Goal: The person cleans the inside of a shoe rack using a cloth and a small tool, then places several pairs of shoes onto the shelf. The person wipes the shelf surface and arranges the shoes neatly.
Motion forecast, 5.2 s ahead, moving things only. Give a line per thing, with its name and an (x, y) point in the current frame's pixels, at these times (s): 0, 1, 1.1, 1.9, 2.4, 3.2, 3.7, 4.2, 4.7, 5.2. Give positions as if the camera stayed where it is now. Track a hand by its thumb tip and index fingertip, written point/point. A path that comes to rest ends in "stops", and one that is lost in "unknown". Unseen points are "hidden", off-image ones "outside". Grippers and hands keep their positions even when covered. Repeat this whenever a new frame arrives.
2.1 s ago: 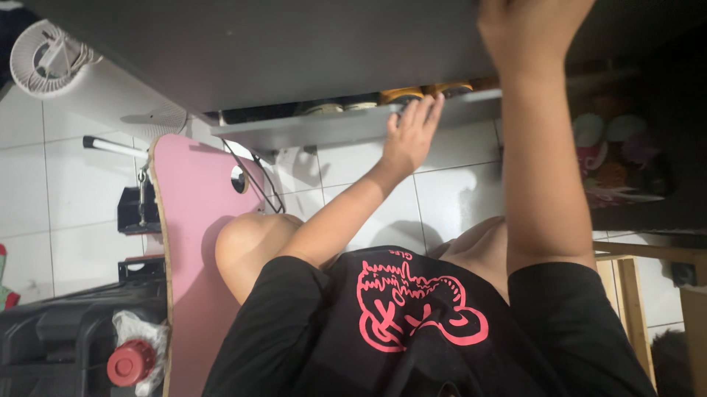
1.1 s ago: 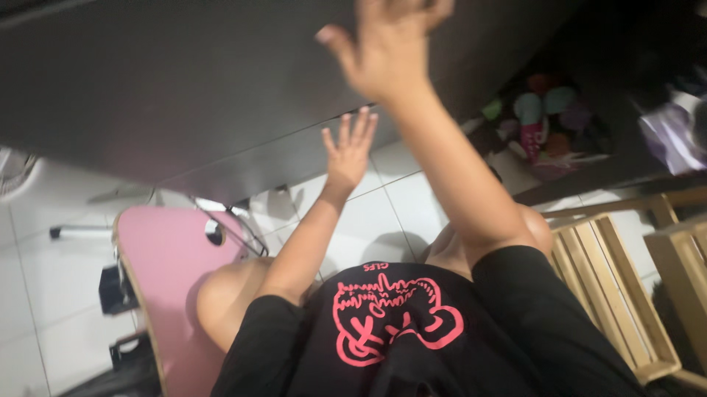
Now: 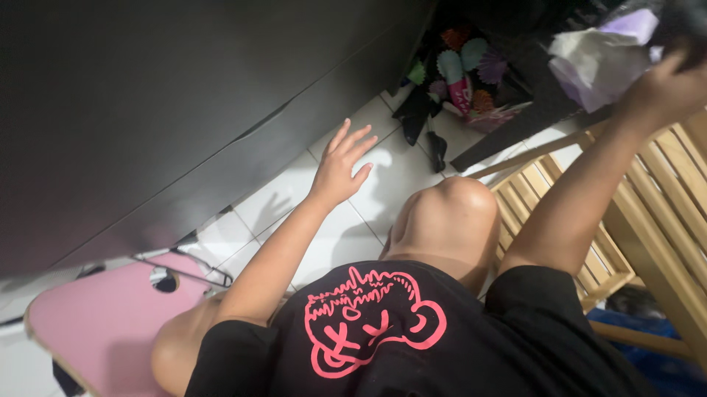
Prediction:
grey and yellow cloth: (683, 24) (381, 145) (352, 149) (248, 209) (201, 229) (199, 234) (237, 215) (249, 198) (256, 198) (259, 197)
white wet wipe: (597, 61) (597, 61) (600, 58) (256, 179) (279, 149) (281, 107) (264, 87) (319, 59) (352, 72) (370, 31)
left hand: (371, 165)/(376, 140) (371, 154)/(366, 152) (358, 154)/(353, 154) (258, 192)/(254, 178) (205, 208)/(203, 201) (204, 213)/(201, 205) (247, 199)/(241, 187) (260, 181)/(254, 171) (267, 182)/(262, 171) (271, 181)/(266, 170)
right hand: (677, 46)/(678, 39) (533, 77)/(547, 56) (590, 70)/(616, 55) (286, 156)/(283, 154) (298, 143)/(300, 131) (300, 105)/(320, 92) (252, 127)/(291, 89) (281, 114)/(319, 74) (347, 84)/(365, 67) (378, 41)/(399, 21)

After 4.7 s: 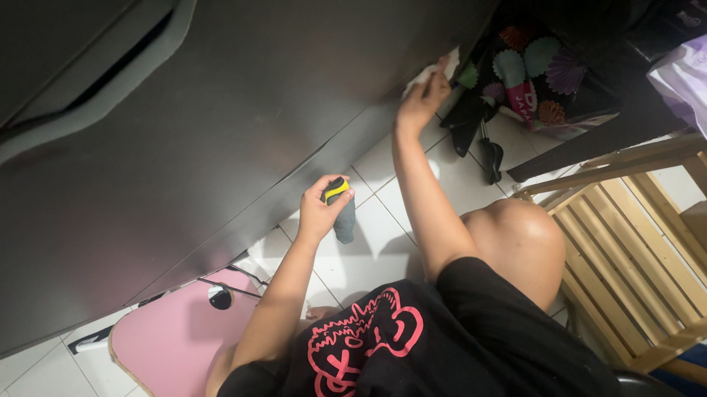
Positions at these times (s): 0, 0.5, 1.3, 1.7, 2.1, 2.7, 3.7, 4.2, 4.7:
white wet wipe: (437, 68) (464, 25) (470, 25) (441, 88) (461, 53) (453, 58) (465, 42) (429, 93) (436, 63)
right hand: (425, 78)/(445, 58) (463, 27)/(489, 1) (451, 53)/(469, 16) (428, 90)/(439, 73) (452, 63)/(459, 46) (435, 80)/(448, 55) (448, 64)/(467, 35) (416, 98)/(421, 85) (418, 81)/(436, 56)

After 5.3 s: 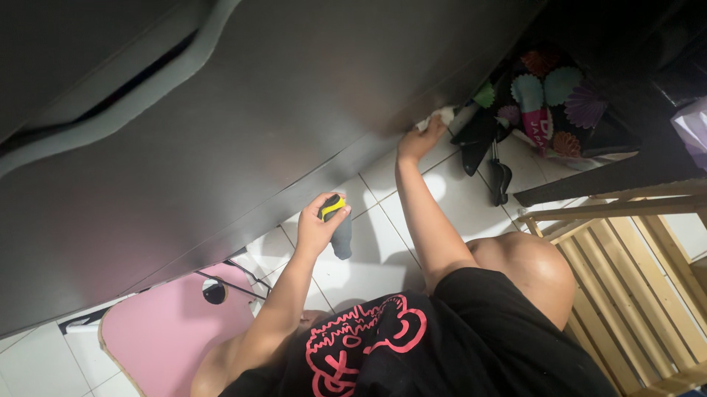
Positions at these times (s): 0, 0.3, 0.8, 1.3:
grey and yellow cloth: (339, 225) (328, 229) (312, 237) (310, 239)
white wet wipe: (437, 117) (421, 130) (438, 78) (410, 127)
left hand: (348, 208)/(342, 198) (336, 212)/(330, 202) (319, 221)/(313, 211) (318, 223)/(313, 213)
right hand: (424, 126)/(434, 110) (424, 123)/(431, 112) (419, 95)/(439, 72) (401, 127)/(410, 115)

